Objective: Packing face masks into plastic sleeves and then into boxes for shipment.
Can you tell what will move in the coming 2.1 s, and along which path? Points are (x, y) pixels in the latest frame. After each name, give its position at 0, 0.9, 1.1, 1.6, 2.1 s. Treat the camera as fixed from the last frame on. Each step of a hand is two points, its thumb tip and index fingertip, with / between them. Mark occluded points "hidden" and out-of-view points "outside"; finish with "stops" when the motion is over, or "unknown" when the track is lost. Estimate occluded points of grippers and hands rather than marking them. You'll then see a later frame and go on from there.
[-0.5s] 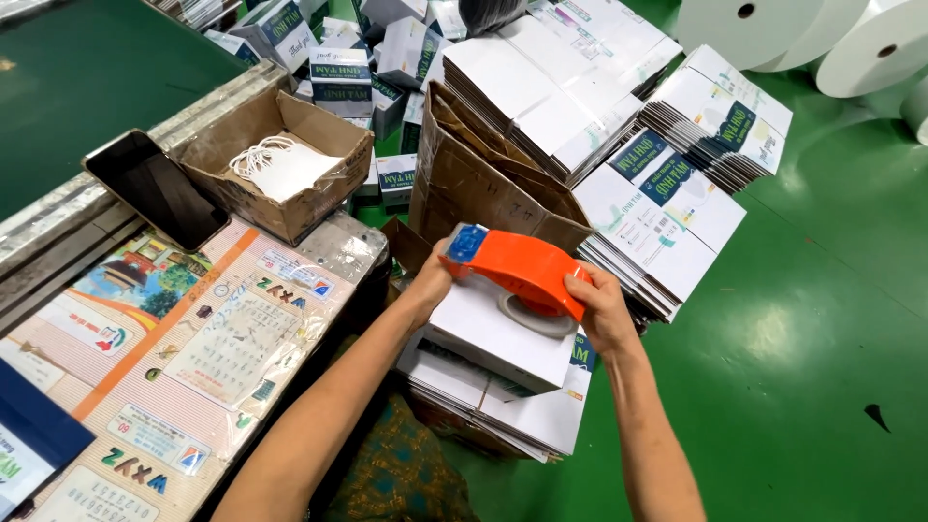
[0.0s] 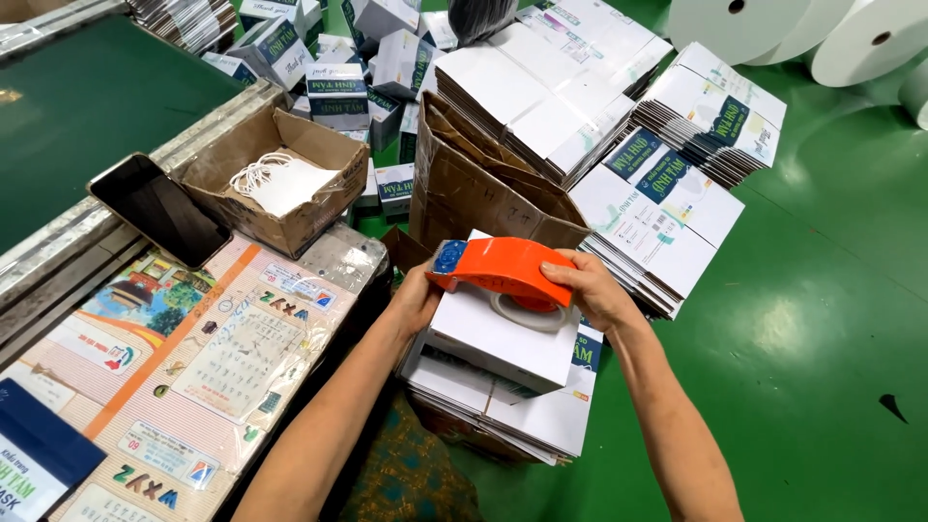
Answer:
orange tape dispenser: (509, 273) (535, 285) (699, 381) (607, 337) (565, 325)
left hand: (434, 250)/(454, 259) (449, 295)/(418, 255) (450, 294)/(427, 253) (462, 305)/(495, 280) (459, 358)/(496, 284)
right hand: (546, 267)/(533, 260) (573, 284)/(566, 286) (747, 392)/(725, 374) (597, 364)/(620, 353) (562, 345)/(565, 325)

